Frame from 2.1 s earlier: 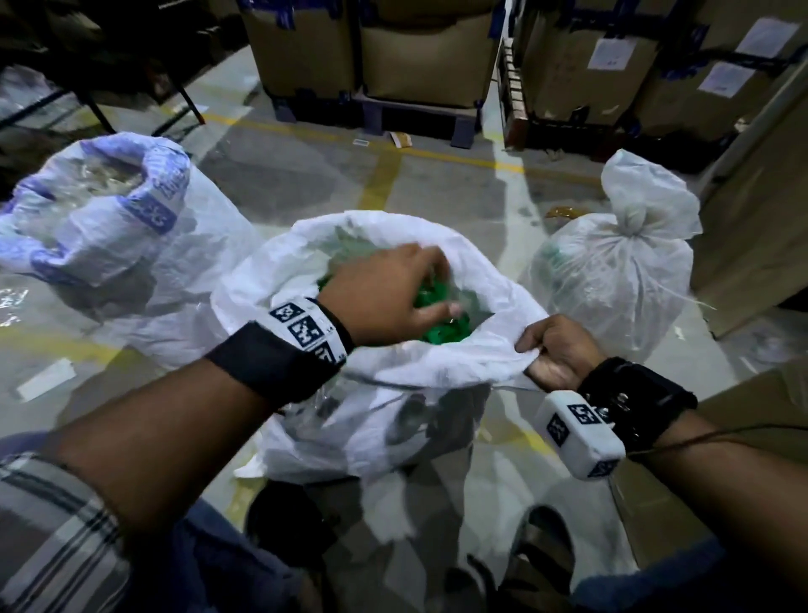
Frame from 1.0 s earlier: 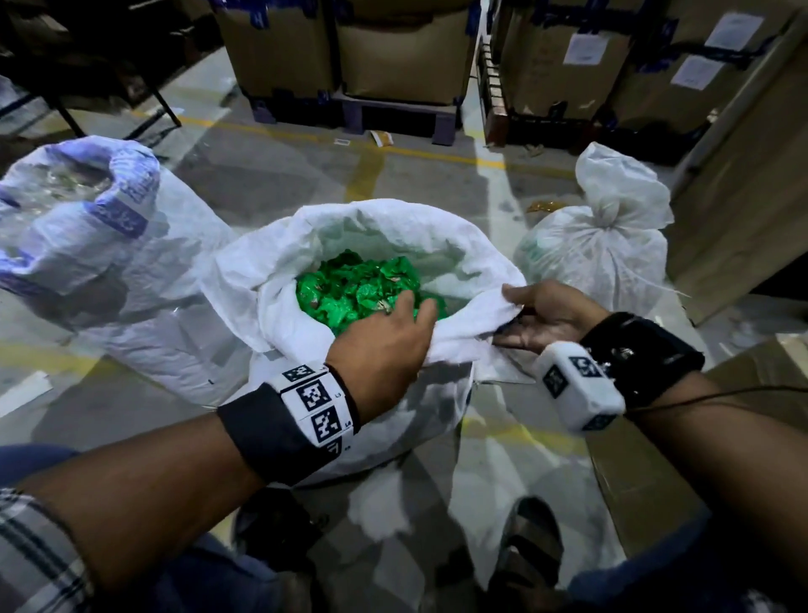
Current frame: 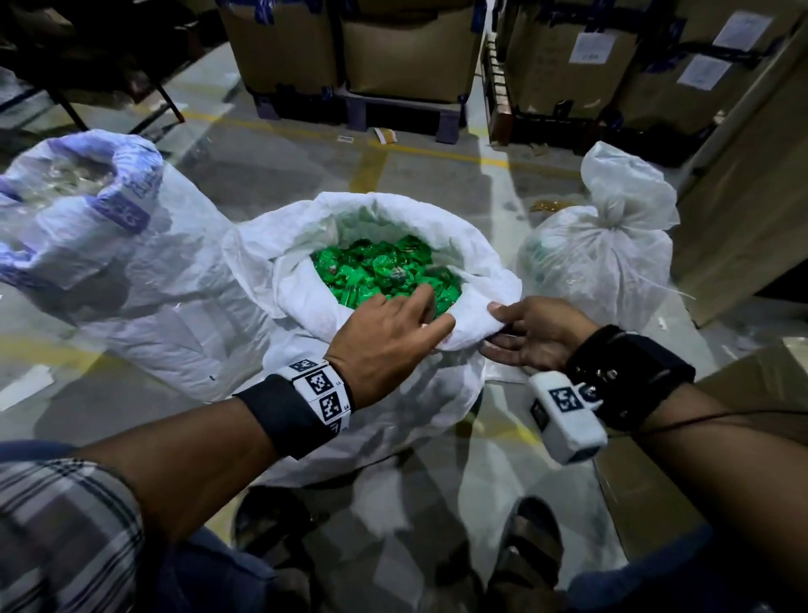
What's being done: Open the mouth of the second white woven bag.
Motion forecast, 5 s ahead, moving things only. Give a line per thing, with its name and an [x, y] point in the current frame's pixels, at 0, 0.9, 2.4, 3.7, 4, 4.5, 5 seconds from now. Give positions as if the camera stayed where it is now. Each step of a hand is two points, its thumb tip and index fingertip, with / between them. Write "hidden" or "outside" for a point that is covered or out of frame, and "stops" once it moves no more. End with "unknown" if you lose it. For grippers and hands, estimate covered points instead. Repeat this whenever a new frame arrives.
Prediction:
white woven bag of green plastic pieces: [376, 331] [389, 337] [412, 378] [427, 422] [424, 432] [416, 451] [409, 449]
left hand: [409, 331]/[426, 327] [401, 309]/[416, 289] [348, 257]/[349, 282] [352, 293]/[354, 309] [323, 301]/[318, 307] [385, 288]/[376, 306] [369, 294]/[362, 290]
right hand: [483, 313]/[486, 314] [467, 327]/[459, 302] [403, 443]/[351, 381] [415, 299]/[431, 253] [413, 317]/[422, 268] [439, 293]/[410, 303] [411, 314]/[436, 293]

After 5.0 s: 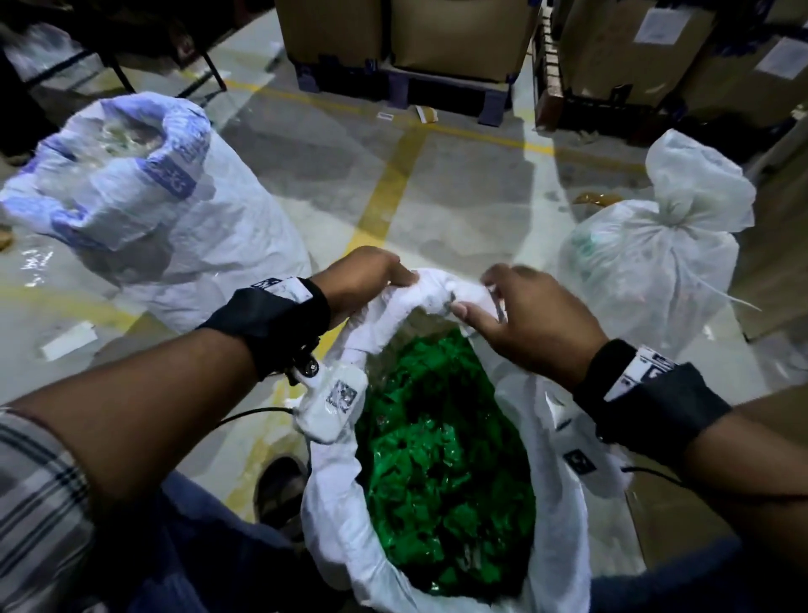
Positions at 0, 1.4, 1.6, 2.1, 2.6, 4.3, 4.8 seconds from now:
white woven bag of green plastic pieces: [446, 442] [443, 449] [436, 434] [437, 408] [453, 386] [446, 318] [452, 322]
left hand: [415, 279]/[407, 274] [398, 272]/[398, 288] [350, 243]/[359, 252] [382, 268]/[369, 257] [343, 259]/[350, 278] [375, 325]/[371, 288] [368, 271]/[379, 268]
right hand: [460, 303]/[485, 283] [506, 316]/[486, 325] [487, 292]/[503, 296] [519, 324]/[519, 333] [539, 296]/[548, 293] [455, 394]/[434, 379] [477, 334]/[470, 337]

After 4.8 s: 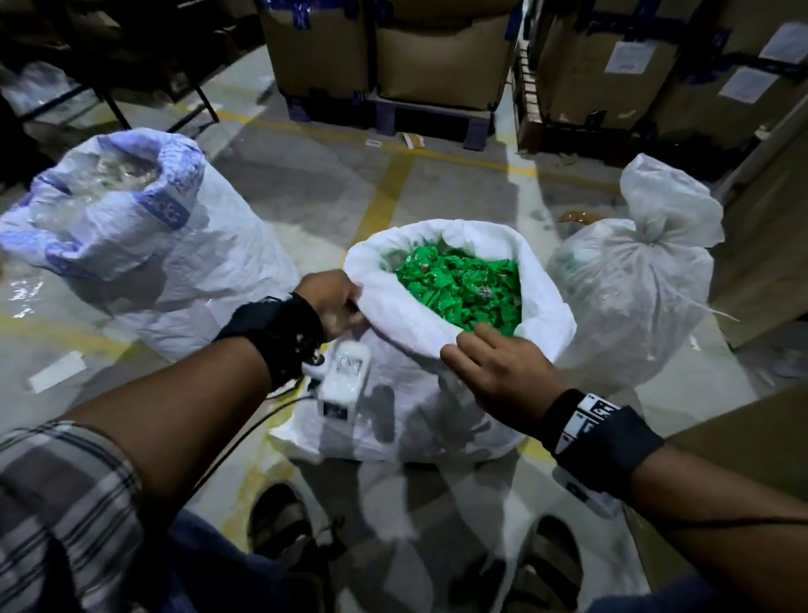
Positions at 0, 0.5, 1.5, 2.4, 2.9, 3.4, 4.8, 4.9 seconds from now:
white woven bag of green plastic pieces: [442, 341] [433, 348] [444, 356] [432, 324] [422, 357] [430, 369] [412, 226] [407, 234]
left hand: [359, 294]/[370, 291] [345, 298]/[352, 287] [322, 298]/[328, 288] [329, 230]/[336, 225] [364, 363]/[329, 307] [348, 281]/[343, 255] [329, 113]/[325, 103] [334, 154]/[332, 145]
right hand: [466, 352]/[459, 356] [511, 317]/[544, 304] [586, 315]/[578, 317] [559, 307]/[555, 299] [493, 338]/[522, 312] [498, 354]/[501, 335] [470, 218]/[473, 192] [467, 229]/[466, 210]

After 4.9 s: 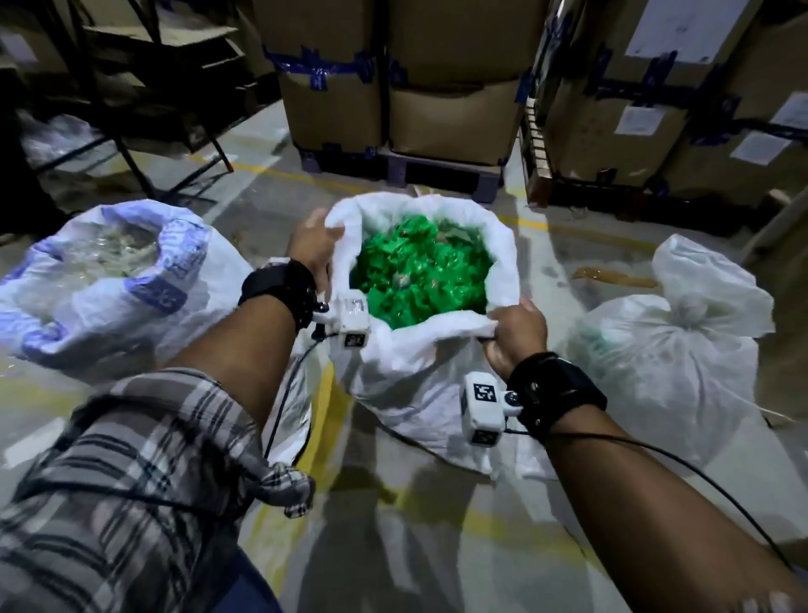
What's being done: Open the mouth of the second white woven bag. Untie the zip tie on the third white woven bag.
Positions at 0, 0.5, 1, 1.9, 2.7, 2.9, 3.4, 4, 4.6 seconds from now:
white woven bag of green plastic pieces: [423, 322] [403, 325] [409, 315] stops
small tied white woven bag: [673, 354] [673, 354] [673, 354] [642, 399] [542, 572] [548, 572] [526, 554] [510, 552] [514, 555]
white zip tie: [723, 383] [723, 383] [723, 383] [656, 377] [561, 557] [549, 577] [516, 583] [505, 580] [576, 479]
left hand: [346, 235]/[344, 223] [349, 302]/[330, 276] [547, 365]/[555, 350] [578, 384]/[578, 385] [507, 452]/[547, 410] [553, 457]/[554, 445] [525, 403]/[488, 399] [466, 430]/[488, 435] [509, 442]/[587, 448]
right hand: [490, 318]/[489, 298] [473, 328]/[477, 316] [659, 406]/[663, 391] [643, 404]/[643, 395] [595, 531]/[604, 506] [599, 495]/[629, 462] [614, 457]/[597, 434] [515, 551]/[539, 494] [549, 499]/[535, 494]

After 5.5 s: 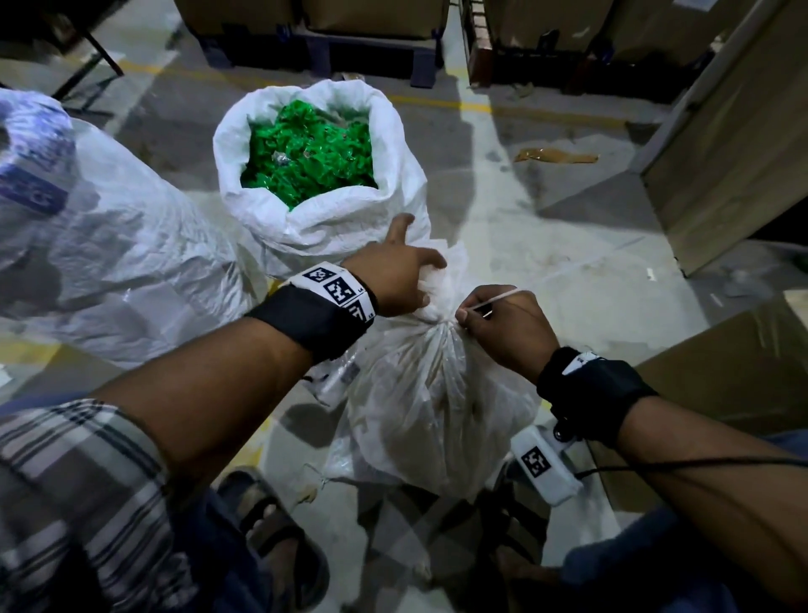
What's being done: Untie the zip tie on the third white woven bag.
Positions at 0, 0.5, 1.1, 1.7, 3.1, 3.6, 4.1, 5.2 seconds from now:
small tied white woven bag: [436, 377] [436, 366] [443, 365] [441, 367] [449, 362] stops
white zip tie: [496, 298] [500, 298] [499, 321] [483, 332] [430, 308] [428, 307] [436, 328] [442, 336]
left hand: [423, 301]/[438, 270] [424, 312]/[441, 309] [445, 330]/[465, 315] [441, 322]/[442, 315] [451, 321]/[446, 313] [453, 323]/[449, 315] [441, 321]/[452, 319] [445, 331]/[452, 327]
right hand: [462, 312]/[463, 321] [466, 308]/[470, 319] [452, 325]/[448, 324] [449, 326]/[450, 319] [466, 322]/[476, 331] [473, 322]/[480, 332] [471, 328]/[476, 336] [459, 329]/[469, 337]

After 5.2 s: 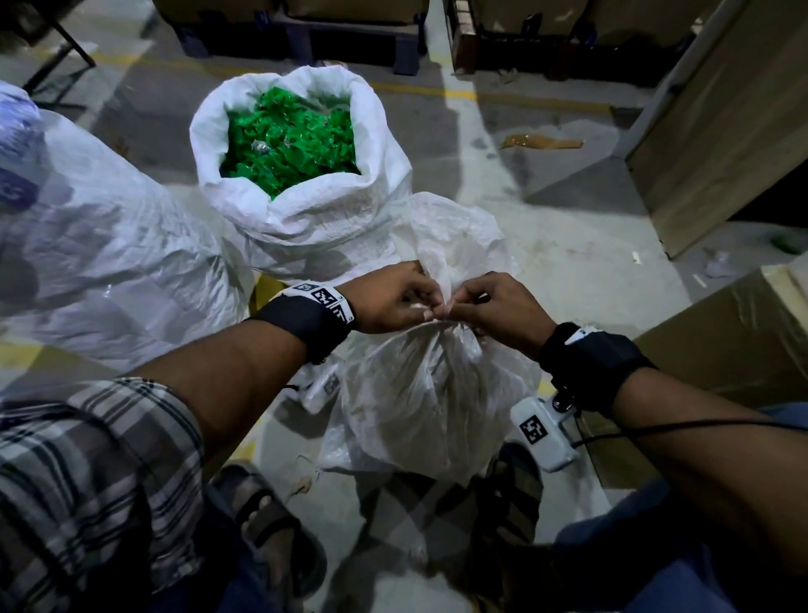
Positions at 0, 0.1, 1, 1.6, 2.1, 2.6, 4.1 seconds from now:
white zip tie: [429, 321] [415, 332] [431, 328] [413, 306] [419, 305] [423, 315] [469, 309]
right hand: [445, 313]/[455, 321] [437, 322]/[447, 321] [443, 323]/[453, 324] [446, 317]/[455, 320] [467, 309]/[467, 315] [445, 316]/[452, 319] [448, 316]/[452, 321]

